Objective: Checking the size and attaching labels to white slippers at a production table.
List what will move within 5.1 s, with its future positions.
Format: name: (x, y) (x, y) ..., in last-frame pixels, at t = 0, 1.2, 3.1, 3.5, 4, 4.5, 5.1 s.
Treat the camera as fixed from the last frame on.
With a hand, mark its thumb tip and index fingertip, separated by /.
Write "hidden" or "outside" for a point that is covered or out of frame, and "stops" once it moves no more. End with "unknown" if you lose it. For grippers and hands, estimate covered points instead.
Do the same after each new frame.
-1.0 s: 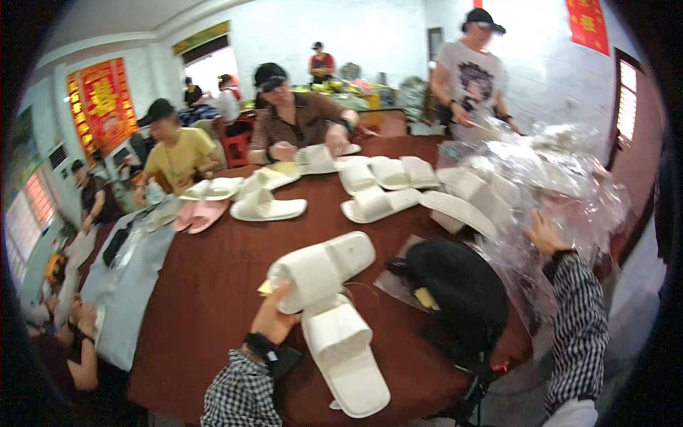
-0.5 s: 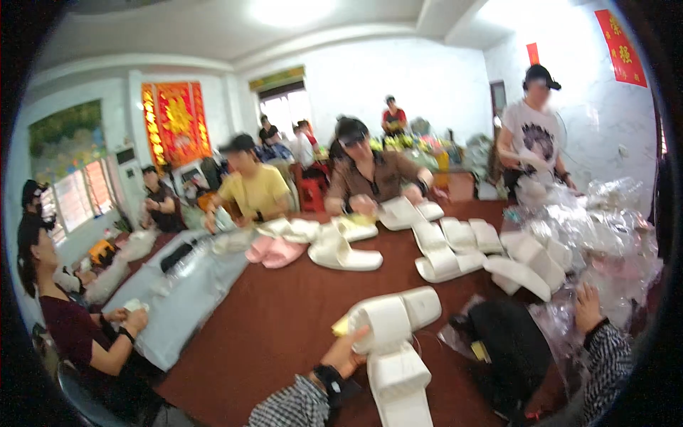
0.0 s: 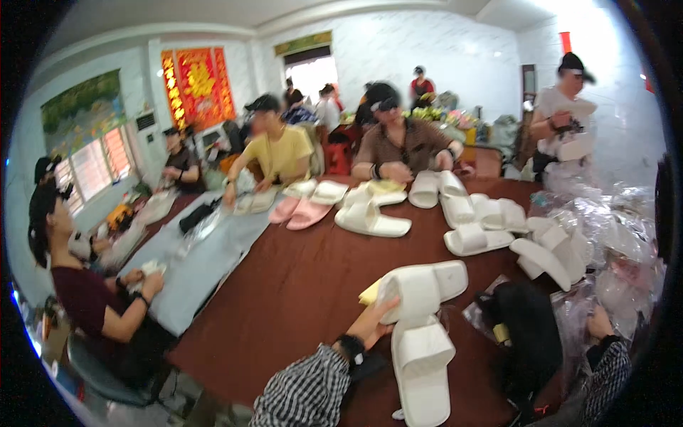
white slipper: (420, 288) hidden (432, 286) (417, 292) (414, 286) (430, 284) (448, 279)
bunch of yellow labels: (370, 292) hidden (379, 292) (366, 299) (366, 287) (368, 284) (399, 310)
right hand: (590, 321)/(593, 311) (618, 296)/(622, 282) (612, 316)/(613, 310) (612, 328)/(611, 324) (610, 291)/(609, 278) (476, 287)/(477, 270) (507, 293)/(519, 274)

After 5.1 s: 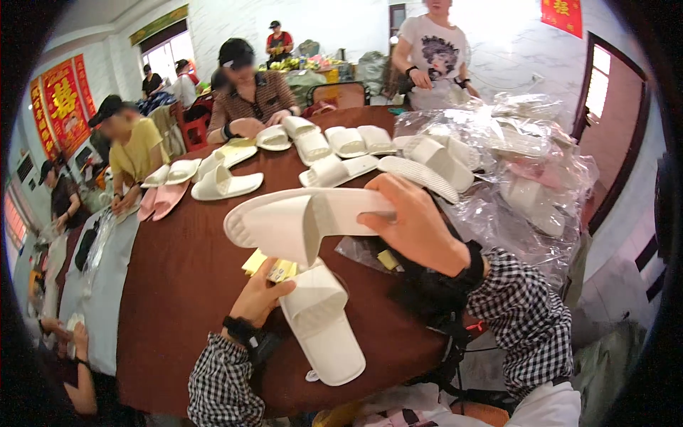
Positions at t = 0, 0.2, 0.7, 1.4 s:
white slipper: (309, 219) (320, 208) (335, 267) (316, 293)
white slipper: (321, 322) (304, 309) (271, 298) (262, 297)
bunch of yellow labels: (268, 267) (248, 255) (220, 255) (212, 253)
left hand: (293, 284)/(284, 256) (265, 274)/(259, 244) (238, 263)/(226, 246) (230, 267)/(218, 245)
right hand: (364, 217)/(372, 194) (374, 215)/(385, 191) (373, 285)/(371, 267) (517, 208)/(513, 191)

